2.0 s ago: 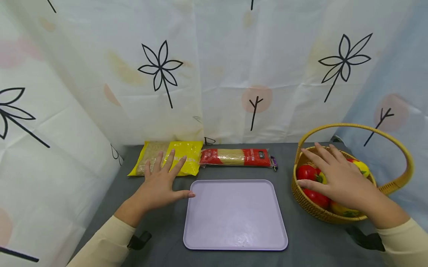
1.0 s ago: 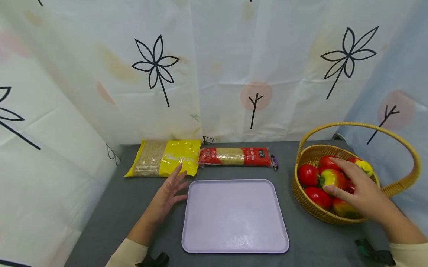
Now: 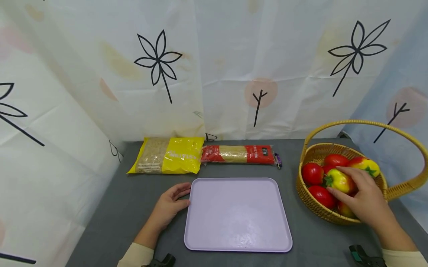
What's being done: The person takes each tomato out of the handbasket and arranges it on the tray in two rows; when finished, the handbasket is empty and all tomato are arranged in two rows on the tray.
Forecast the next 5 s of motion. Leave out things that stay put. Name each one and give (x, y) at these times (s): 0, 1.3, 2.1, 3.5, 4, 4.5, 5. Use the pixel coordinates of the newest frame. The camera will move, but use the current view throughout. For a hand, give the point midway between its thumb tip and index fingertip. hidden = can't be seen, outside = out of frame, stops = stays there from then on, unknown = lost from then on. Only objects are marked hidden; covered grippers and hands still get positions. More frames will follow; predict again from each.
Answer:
yellow-red tomato: (338, 180) (290, 183) (239, 194) (203, 185) stops
right hand: (333, 179) (287, 185) (235, 196) (201, 185) (203, 184) (216, 180) (246, 178)

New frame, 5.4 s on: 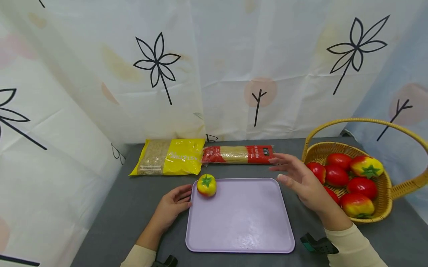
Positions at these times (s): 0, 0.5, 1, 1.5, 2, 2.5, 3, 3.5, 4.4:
right hand: (277, 167) (307, 154) (330, 148) (334, 152) (320, 161) (310, 173) (310, 173) (310, 173) (312, 167)

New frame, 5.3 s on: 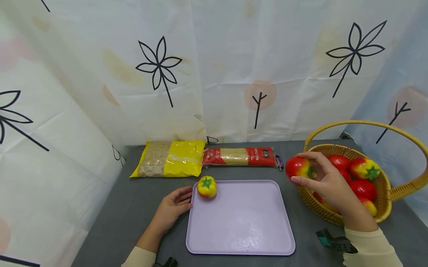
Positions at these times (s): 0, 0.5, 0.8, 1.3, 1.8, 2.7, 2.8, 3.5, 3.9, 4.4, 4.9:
yellow-red tomato: (299, 169) (279, 172) (268, 175) (247, 183) (233, 186) (222, 186) stops
right hand: (296, 167) (278, 172) (267, 175) (243, 184) (228, 186) (217, 185) (217, 185) (223, 178) (236, 169) (258, 166) (295, 162)

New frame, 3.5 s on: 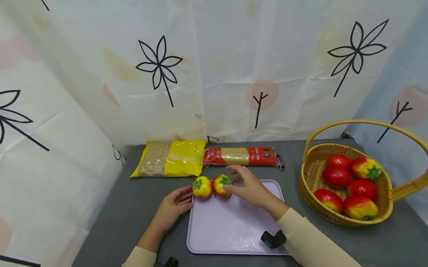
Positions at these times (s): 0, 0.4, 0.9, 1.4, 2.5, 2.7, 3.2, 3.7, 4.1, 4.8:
yellow-red tomato: (328, 200) (328, 200) (328, 200) (328, 200) (328, 200) (328, 200) (326, 195) (326, 190) (325, 184) (308, 178)
right hand: (224, 178) (237, 169) (259, 166) (296, 161) (329, 170) (319, 177) (310, 187) (313, 187) (317, 182) (304, 178)

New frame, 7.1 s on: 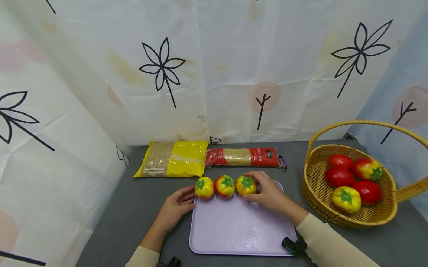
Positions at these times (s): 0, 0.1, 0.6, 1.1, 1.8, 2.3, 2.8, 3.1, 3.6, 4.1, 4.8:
right hand: (243, 187) (242, 187) (245, 185) (257, 177) (292, 170) (316, 168) (341, 169) (350, 171) (337, 183) (328, 199) (332, 190)

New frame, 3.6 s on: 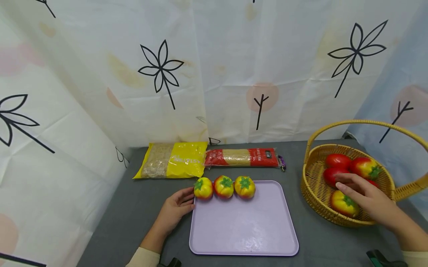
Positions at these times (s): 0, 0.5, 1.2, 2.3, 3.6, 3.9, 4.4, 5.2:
yellow-red tomato: (345, 203) (337, 200) (338, 196) (316, 183) (273, 190) (270, 189) stops
right hand: (336, 182) (327, 199) (331, 190) (316, 182) (268, 190) (265, 190) (263, 187) (272, 182)

